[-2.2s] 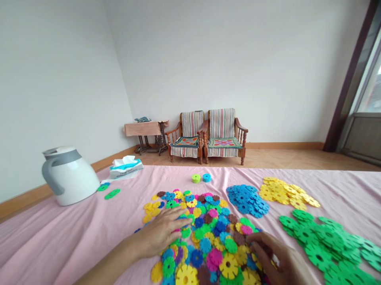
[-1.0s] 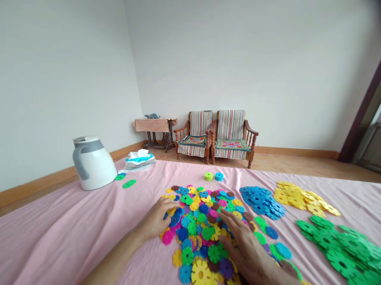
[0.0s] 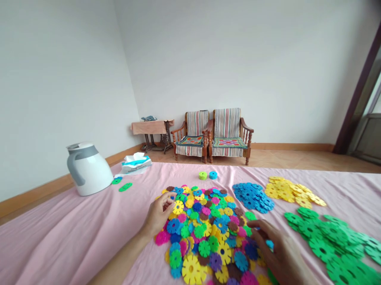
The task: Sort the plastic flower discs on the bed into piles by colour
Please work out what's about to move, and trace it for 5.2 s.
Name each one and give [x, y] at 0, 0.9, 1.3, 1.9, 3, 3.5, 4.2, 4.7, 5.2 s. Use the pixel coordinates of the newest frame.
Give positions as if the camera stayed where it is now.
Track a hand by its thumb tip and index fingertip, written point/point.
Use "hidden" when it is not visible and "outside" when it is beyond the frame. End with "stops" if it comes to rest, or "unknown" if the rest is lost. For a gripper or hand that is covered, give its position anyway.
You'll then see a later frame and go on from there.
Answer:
yellow flower disc: [178, 207] [278, 195] hidden hidden hidden hidden hidden hidden hidden
yellow flower disc: [217, 234] [217, 234] [217, 234] [209, 229] hidden hidden hidden hidden hidden
yellow flower disc: [224, 253] [224, 253] [224, 253] [224, 253] [224, 253] [224, 253] [224, 253] [221, 252] [241, 227]
left hand: [175, 204]/[177, 196] [200, 211]/[203, 212] [196, 207]/[198, 208] [196, 207]/[198, 209] [196, 208]/[198, 210] [196, 208]/[198, 210] [196, 208]/[198, 210] [196, 208]/[198, 210] [203, 214]/[205, 215]
right hand: [252, 232]/[247, 228] [278, 199]/[281, 206] unknown

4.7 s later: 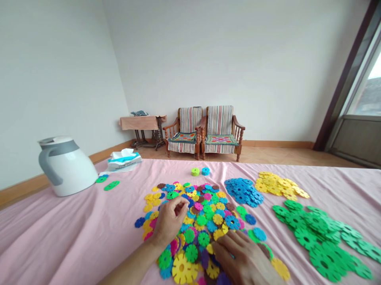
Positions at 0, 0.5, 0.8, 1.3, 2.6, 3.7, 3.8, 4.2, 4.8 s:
yellow flower disc: [212, 249] [233, 222] [224, 238] [217, 239] hidden hidden hidden hidden hidden
yellow flower disc: [182, 268] [182, 268] [182, 268] [182, 268] [182, 268] [182, 268] [182, 268] [182, 268] [191, 263]
left hand: [188, 206]/[189, 208] [195, 211]/[197, 212] [217, 239]/[217, 231] [216, 237]/[211, 234] [199, 213]/[200, 220] [197, 213]/[197, 221] [197, 213]/[197, 220] [187, 201]/[189, 207] [185, 199]/[186, 206]
right hand: [218, 253]/[216, 258] [234, 228]/[235, 228] [236, 242]/[226, 240] [223, 238]/[222, 243] [248, 214]/[241, 212] unknown

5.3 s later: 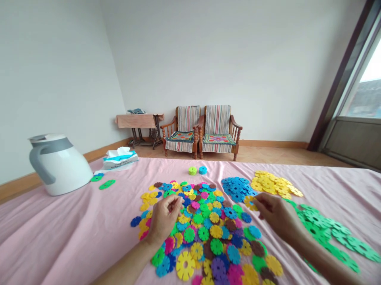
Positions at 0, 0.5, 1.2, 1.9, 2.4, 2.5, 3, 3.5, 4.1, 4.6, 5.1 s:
yellow flower disc: [186, 265] [186, 265] [184, 267] [256, 194] hidden hidden hidden hidden hidden hidden hidden
yellow flower disc: hidden hidden hidden hidden hidden hidden hidden hidden hidden [191, 201] [205, 214]
left hand: [183, 199]/[184, 205] [183, 198]/[184, 206] [183, 199]/[184, 205] [183, 199]/[184, 206] [188, 206]/[190, 205] [195, 218]/[196, 205] [204, 242]/[216, 236] [187, 217]/[186, 199] [173, 193]/[175, 185] [187, 207]/[192, 204] [201, 212]/[206, 213]

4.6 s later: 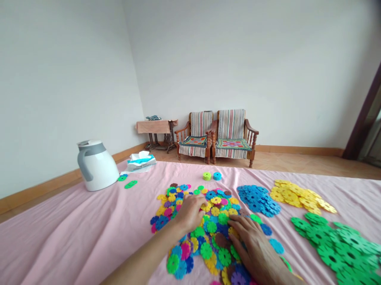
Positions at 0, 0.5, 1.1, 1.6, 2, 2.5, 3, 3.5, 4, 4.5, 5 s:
yellow flower disc: [207, 206] [221, 219] [274, 196] hidden hidden hidden hidden hidden hidden hidden hidden
yellow flower disc: hidden hidden hidden hidden hidden hidden [204, 214] [204, 214] [210, 215] [251, 218] hidden
left hand: [202, 211]/[208, 209] [218, 217]/[222, 218] [191, 198]/[194, 198] [184, 197]/[186, 200] [183, 201]/[182, 203] [193, 205]/[195, 206] [200, 213]/[208, 209] [198, 216]/[204, 208] [210, 215]/[213, 216] [219, 220]/[222, 222] [210, 209]/[214, 208]
right hand: [232, 234]/[226, 226] [236, 230]/[232, 219] [276, 197]/[281, 206] [291, 192]/[289, 196] [255, 220]/[251, 222] [256, 224]/[251, 224] [256, 225]/[251, 224] [255, 224]/[250, 225] [250, 226]/[244, 225] [254, 216]/[256, 225] [288, 194]/[286, 199]

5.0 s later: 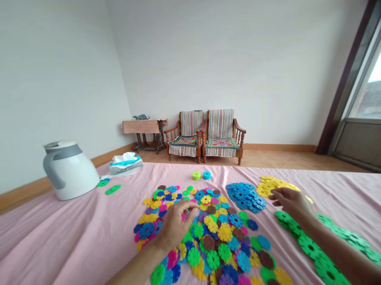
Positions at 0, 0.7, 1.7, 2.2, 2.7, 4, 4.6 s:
left hand: [199, 210]/[202, 210] [207, 236]/[211, 216] [189, 216]/[200, 212] [195, 219]/[201, 210] [202, 215]/[205, 204] [213, 236]/[215, 214] outside/[249, 255]
right hand: [273, 190]/[271, 195] [229, 234]/[225, 220] [237, 229]/[232, 228] [240, 224]/[234, 224] [240, 225]/[236, 227] [240, 226]/[234, 228] [255, 213]/[251, 213]

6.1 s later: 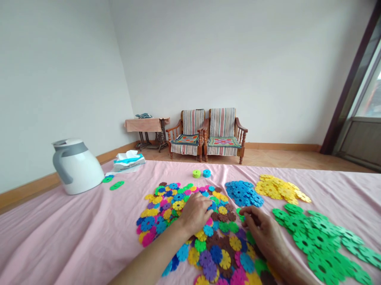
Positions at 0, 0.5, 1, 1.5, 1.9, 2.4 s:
blue flower disc: hidden [222, 214] [245, 193] hidden hidden hidden
left hand: [214, 211]/[214, 209] [217, 205]/[219, 215] [211, 202]/[214, 209] [205, 214]/[212, 203] [172, 269]/[184, 221] [175, 197]/[182, 193]
right hand: [244, 215]/[240, 215] [228, 216]/[225, 215] [247, 187]/[246, 194] [246, 214]/[246, 222] stops

